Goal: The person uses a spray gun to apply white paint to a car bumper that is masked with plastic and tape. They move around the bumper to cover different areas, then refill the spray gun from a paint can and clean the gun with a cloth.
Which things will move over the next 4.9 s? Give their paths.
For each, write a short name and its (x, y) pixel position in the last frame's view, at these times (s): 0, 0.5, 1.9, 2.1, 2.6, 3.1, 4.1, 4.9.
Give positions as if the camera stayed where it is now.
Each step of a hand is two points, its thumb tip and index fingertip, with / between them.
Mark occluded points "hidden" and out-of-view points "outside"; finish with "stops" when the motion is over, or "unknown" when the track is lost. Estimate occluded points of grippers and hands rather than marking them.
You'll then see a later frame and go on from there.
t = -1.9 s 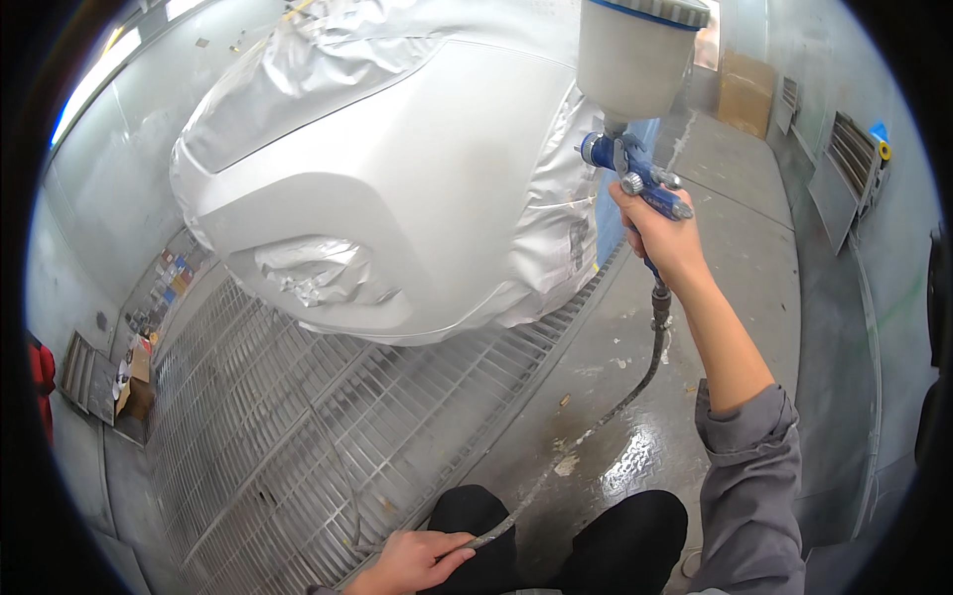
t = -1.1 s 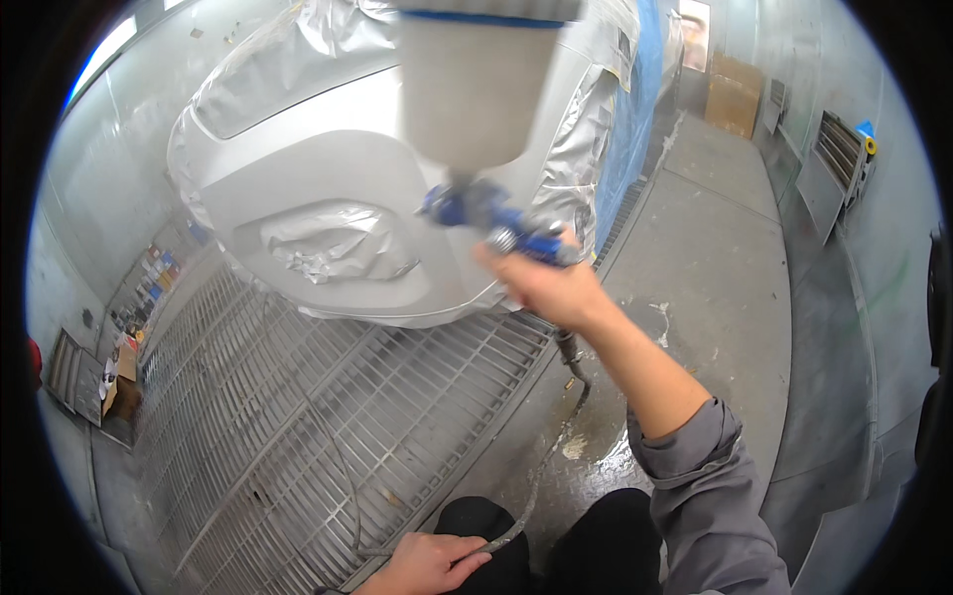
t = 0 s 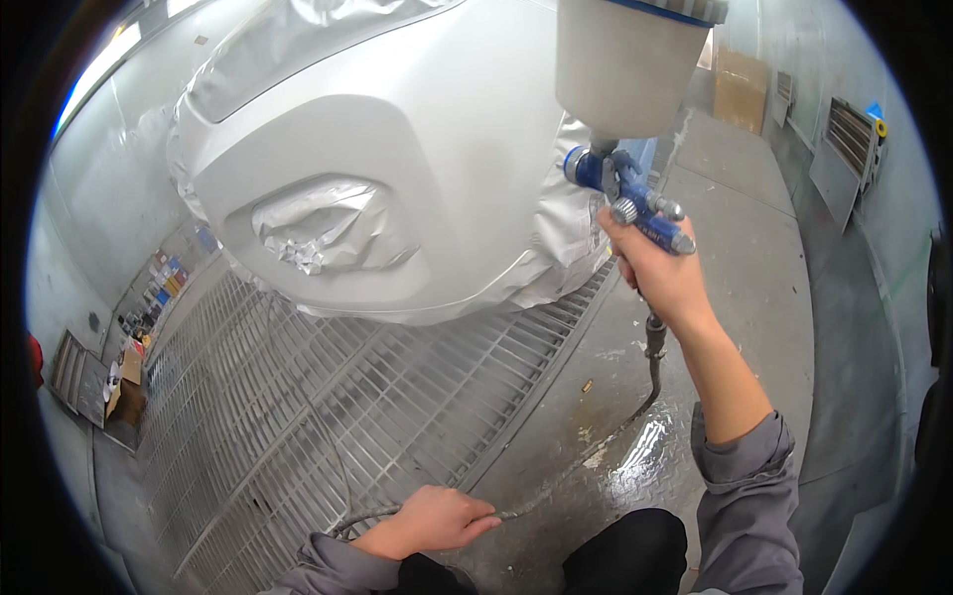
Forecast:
blue spray gun with white cup: (614, 152) (421, 247) (547, 251) (452, 297) (617, 204) (623, 231) (598, 259) (459, 358)
air hose: (596, 448) (551, 473) (559, 474) (539, 490) (572, 454) (572, 452) (545, 461) (511, 487)
round spray cup lid: (677, 7) (386, 33) (571, 77) (453, 95) (676, 107) (664, 137) (655, 172) (434, 278)
left hand: (498, 521)/(488, 518) (482, 540)/(474, 533) (502, 540)/(494, 534) (495, 544)/(489, 536) (505, 539)/(500, 530) (507, 537)/(502, 528) (504, 543)/(499, 534) (490, 545)/(486, 533)
right hand: (604, 216)/(616, 237) (444, 305)/(463, 302) (535, 300)/(547, 297) (465, 342)/(480, 335) (601, 250)/(608, 269) (608, 269)/(613, 279) (576, 294)/(582, 316) (463, 383)/(470, 375)

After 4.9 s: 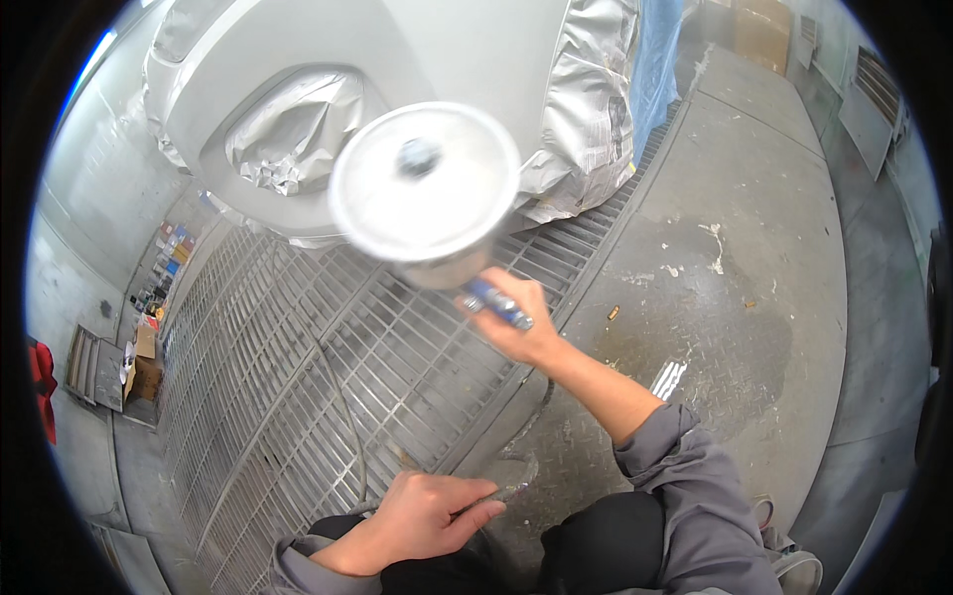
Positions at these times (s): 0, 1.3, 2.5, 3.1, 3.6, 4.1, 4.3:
blue spray gun with white cup: (459, 274) (380, 386) hidden outside (640, 185) (768, 283) (889, 229)
air hose: (524, 434) (545, 457) outside (316, 409) (338, 579) outside outside
round spray cup lid: (424, 178) (297, 417) hidden hidden (694, 152) (819, 218) hidden
left hand: (498, 510)/(493, 494) (508, 498)/(506, 481) (150, 587)/(157, 578) unknown
right hand: (464, 304)/(474, 294) (447, 392)/(413, 354) unknown

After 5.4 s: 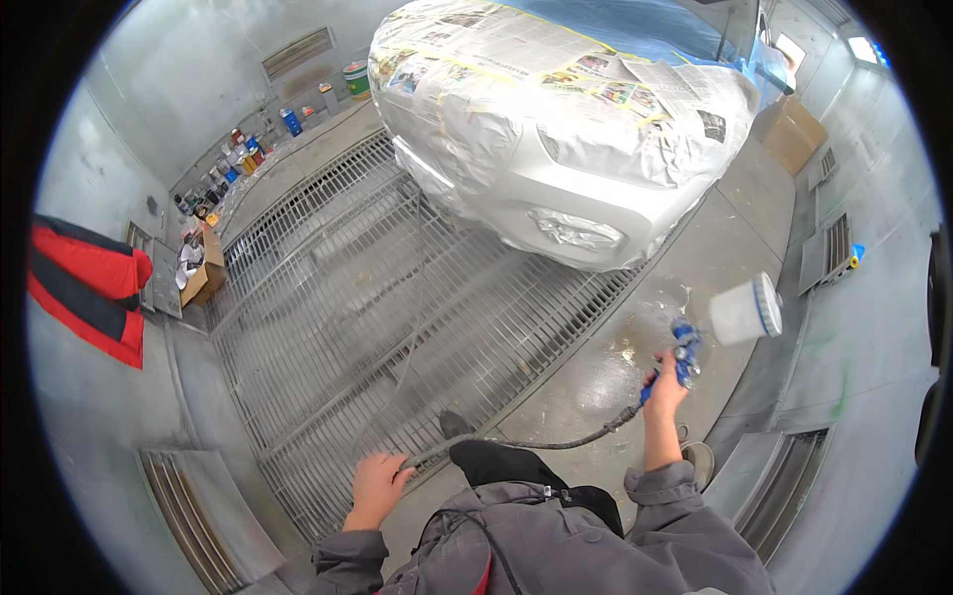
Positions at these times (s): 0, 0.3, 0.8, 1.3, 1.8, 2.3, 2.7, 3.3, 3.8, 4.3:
blue spray gun with white cup: (700, 335) (492, 287) (453, 289) (444, 382) (340, 158) (238, 64) (216, 54) (259, 98) (255, 140) (250, 159)
air hose: (529, 445) (425, 413) (342, 369) (260, 305) (239, 221) (207, 127) (238, 106) hidden hidden hidden
round spray cup lid: (768, 303) (513, 233) (487, 245) (495, 410) (358, 124) (220, 43) (201, 24) (255, 100) (249, 145) (239, 137)
left hand: (414, 473)/(406, 462) (348, 439)/(343, 428) (278, 370)/(278, 360) (221, 279)/(224, 270) (219, 209)/(224, 200) (229, 128)/(232, 113) (233, 107)/(240, 105) (224, 93)/(224, 89) (239, 122)/(241, 117) (241, 140)/(243, 133)
right hand: (668, 352)/(664, 356) (479, 320)/(479, 310) (426, 318)/(436, 309) (424, 371)/(422, 375) (328, 170)/(330, 175) (233, 75)/(245, 70) (210, 69)/(219, 72) (263, 96)/(262, 91) (255, 142)/(251, 140) (255, 158)/(251, 157)

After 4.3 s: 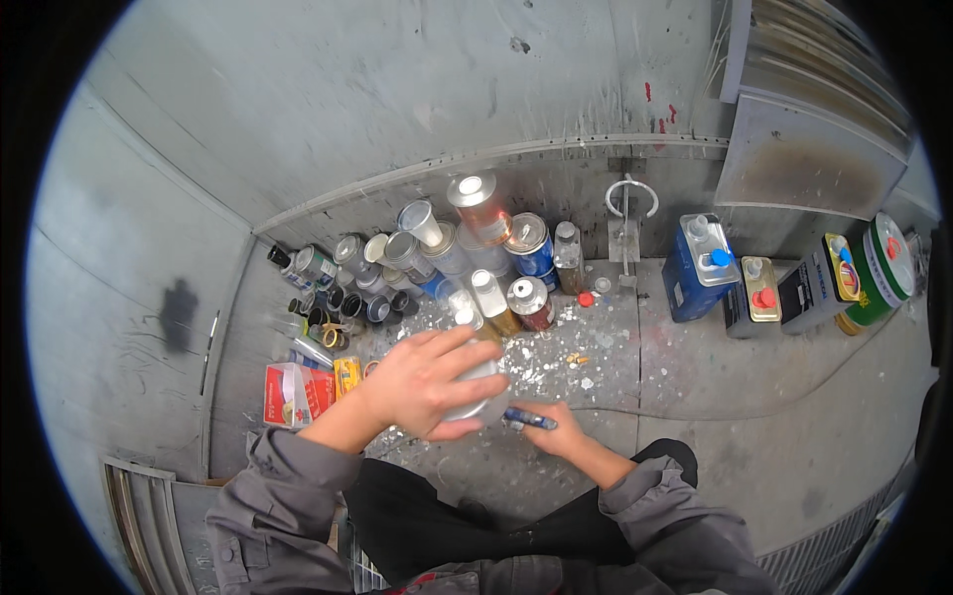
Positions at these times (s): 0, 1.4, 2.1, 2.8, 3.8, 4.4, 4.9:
blue spray gun with white cup: (503, 409) (595, 355) (473, 305) (242, 425) (245, 511) (215, 513) (236, 511)
air hose: hidden hidden (519, 436) (414, 457) (419, 477) (401, 492) (407, 483)
round spray cup lid: (465, 387) (496, 424) (423, 407) (290, 571) outside outside outside
left hand: (476, 418)/(501, 380) (478, 393)/(497, 408) (387, 381)/(425, 377) (276, 587)/(268, 558) outside outside outside
right hand: (522, 423)/(510, 400) (570, 390)/(571, 384) (485, 356)/(475, 333) (275, 425)/(254, 412) (259, 499)/(249, 503) (237, 501)/(226, 506) (247, 497)/(237, 502)

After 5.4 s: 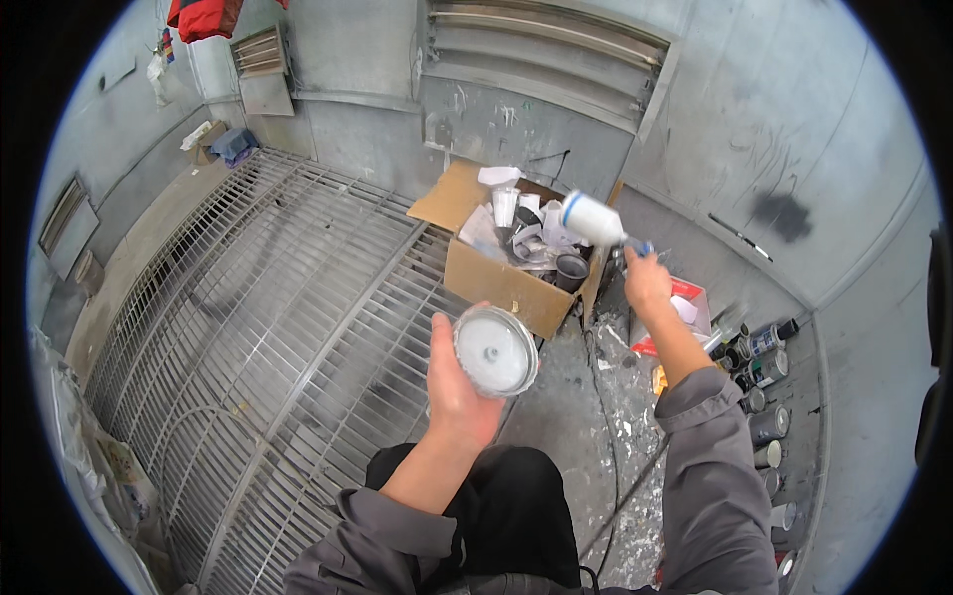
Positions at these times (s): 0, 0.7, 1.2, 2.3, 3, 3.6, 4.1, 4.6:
blue spray gun with white cup: (616, 237) (625, 249) (622, 197) (535, 343) (525, 350) (506, 353) (550, 371) (719, 532)
air hose: (625, 497) (637, 509) (627, 491) (528, 463) hidden hidden hidden (618, 554)
round spray cup lid: (496, 351) (486, 344) (473, 345) (458, 319) (457, 337) (448, 339) (586, 356) (617, 437)
left hand: (434, 318)/(488, 305) (432, 314)/(483, 301) (412, 318)/(463, 302) (409, 292)/(461, 277) (401, 314)/(457, 294) (391, 316)/(448, 295) (554, 306)/(611, 310) (627, 403)/(624, 427)
right hand: (638, 271)/(632, 250) (646, 277)/(638, 259) (645, 257)/(638, 231) (521, 378)/(519, 393) (510, 388)/(510, 394) (499, 391)/(502, 398) (538, 411)/(542, 405) (687, 526)/(679, 527)

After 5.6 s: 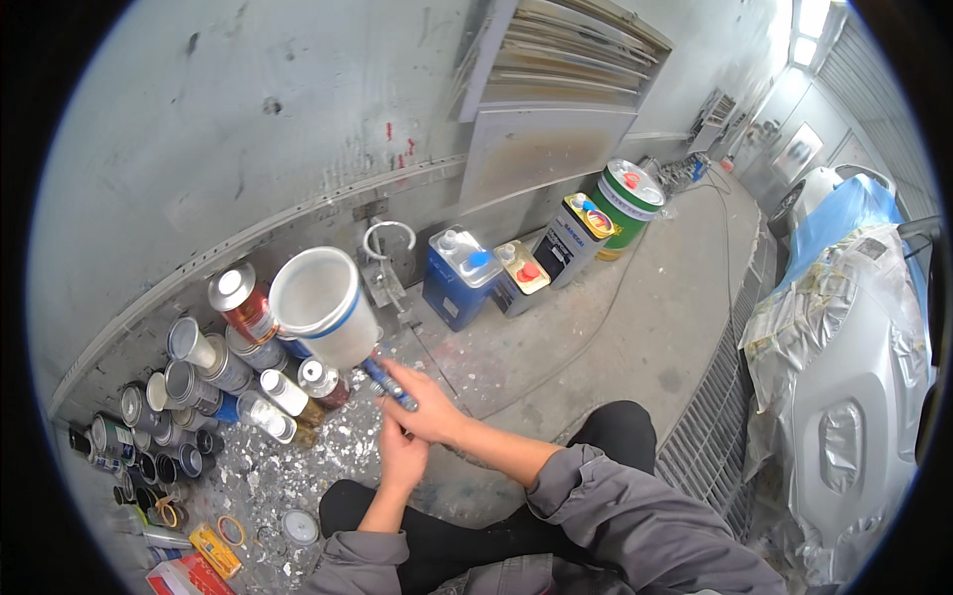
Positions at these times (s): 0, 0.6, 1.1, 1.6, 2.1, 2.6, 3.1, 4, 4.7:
blue spray gun with white cup: (351, 345) (348, 444) (372, 421) (378, 415) (390, 403) (396, 399) (399, 371) (411, 358) (419, 359)
air hose: hidden (474, 487) (495, 449) (497, 443) (495, 429) (494, 434) (482, 441) stops
red can cap: (529, 272) (520, 279) (518, 280) (504, 252) (498, 255) hidden hidden hidden hidden
blue can cap: (478, 260) (478, 260) (478, 260) (478, 260) (478, 260) (478, 260) (471, 257) (454, 233) (447, 236)
left hand: (426, 421)/(410, 396) (424, 474)/(413, 465) (442, 441)/(432, 433) (446, 434)/(435, 425) (451, 419)/(440, 411) (449, 421)/(440, 412) (437, 406)/(429, 400) (438, 399)/(430, 392) (437, 402)/(431, 392)
right hand: (382, 404)/(382, 360) (517, 284)/(526, 281) (520, 283)/(525, 279) (507, 261)/(500, 247) (495, 260)/(505, 254) (495, 250)/(506, 255) (466, 273)/(488, 264) (462, 245)/(450, 228) (450, 249)/(454, 232)

